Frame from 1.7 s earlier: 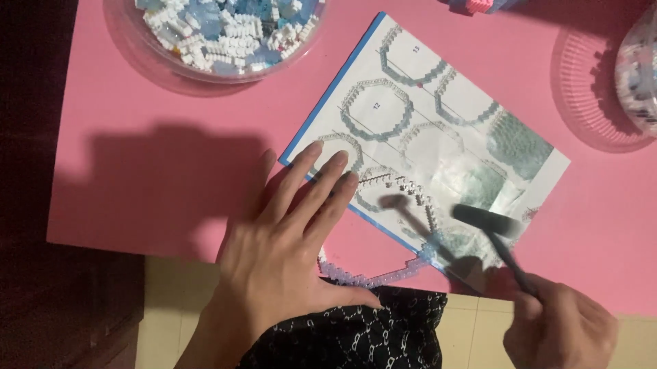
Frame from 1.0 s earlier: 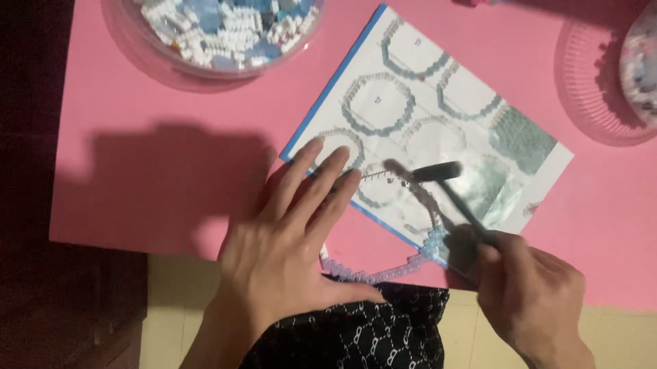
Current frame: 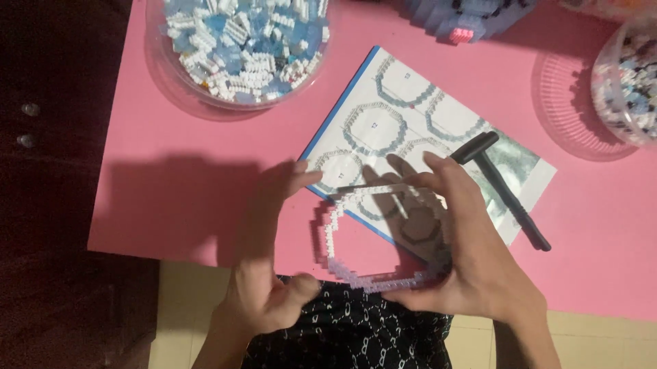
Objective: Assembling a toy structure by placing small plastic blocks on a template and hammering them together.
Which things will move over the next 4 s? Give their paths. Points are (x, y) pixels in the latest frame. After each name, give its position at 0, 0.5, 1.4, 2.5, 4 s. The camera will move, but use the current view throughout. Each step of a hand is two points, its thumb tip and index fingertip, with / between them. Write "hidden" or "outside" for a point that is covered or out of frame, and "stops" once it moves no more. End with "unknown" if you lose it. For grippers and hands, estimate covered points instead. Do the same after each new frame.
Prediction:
white and blue block ring: (388, 238) (441, 182) (432, 184) (427, 181) (425, 187)
left hand: (310, 274)/(294, 178) (346, 194)/(362, 177) (352, 187)/(364, 204) (335, 214)/(346, 183) (355, 195)/(360, 155)
right hand: (392, 301)/(440, 159) (554, 285)/(580, 134) (501, 200)/(488, 193) (514, 210)/(489, 185) (488, 216)/(489, 176)

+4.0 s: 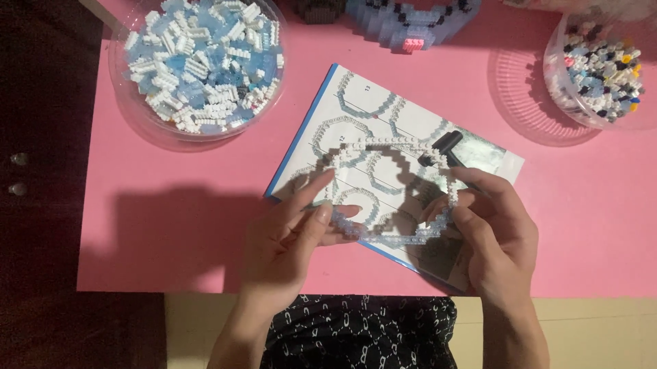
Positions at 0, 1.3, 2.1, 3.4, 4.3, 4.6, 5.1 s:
small black hammer: (459, 164) (459, 164) (459, 164) (459, 164) (459, 164) (459, 164) (506, 194)
white and blue block ring: (394, 192) (396, 200) (399, 199) (389, 204) (389, 219) (394, 232) (394, 182)
left hand: (325, 208)/(327, 169) (331, 225)/(327, 172) (334, 225)/(327, 171) (327, 226)/(329, 160) (326, 245)/(344, 172) (344, 227)/(349, 180) (366, 194)/(342, 134)
right hand: (460, 213)/(456, 174) (462, 224)/(461, 163) (462, 224)/(466, 161) (454, 234)/(453, 164) (445, 242)/(446, 174) (438, 218)/(431, 183) (515, 215)/(525, 205)

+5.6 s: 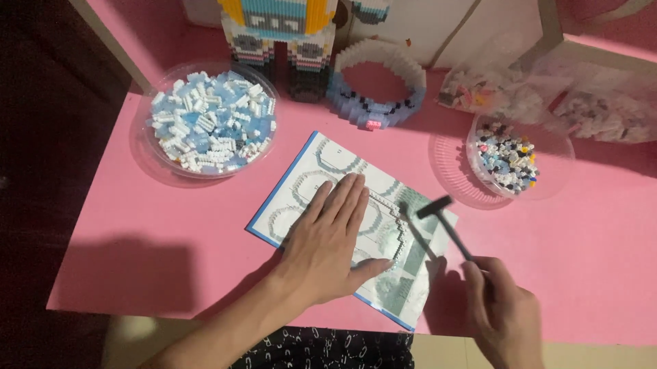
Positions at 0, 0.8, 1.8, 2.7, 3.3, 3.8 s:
small black hammer: (454, 236) (375, 213) (364, 221) (359, 245) (363, 256) (376, 262)
white and blue block ring: (370, 234) (358, 230) (359, 224) stops
left hand: (387, 265)/(359, 188) (352, 268)/(317, 193) (351, 264)/(311, 192) (349, 264)/(311, 189) (353, 263)/(324, 190) (361, 291)/(325, 192)
right hand: (469, 268)/(470, 264) (410, 238)/(415, 234) (389, 252)/(398, 254) (384, 274)/(393, 272) (388, 286)/(396, 285) (401, 296)/(412, 294)

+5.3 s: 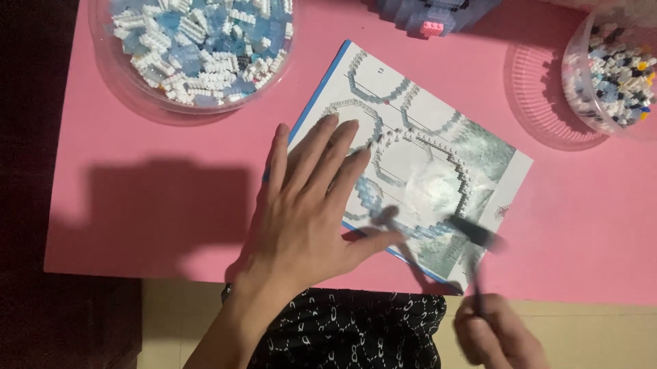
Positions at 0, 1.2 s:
small black hammer: (476, 269) (403, 269)
white and blue block ring: (413, 184) (404, 205)
left hand: (401, 240)/(360, 150) (388, 261)/(365, 152)
right hand: (472, 325)/(469, 314) (420, 330)/(404, 338)

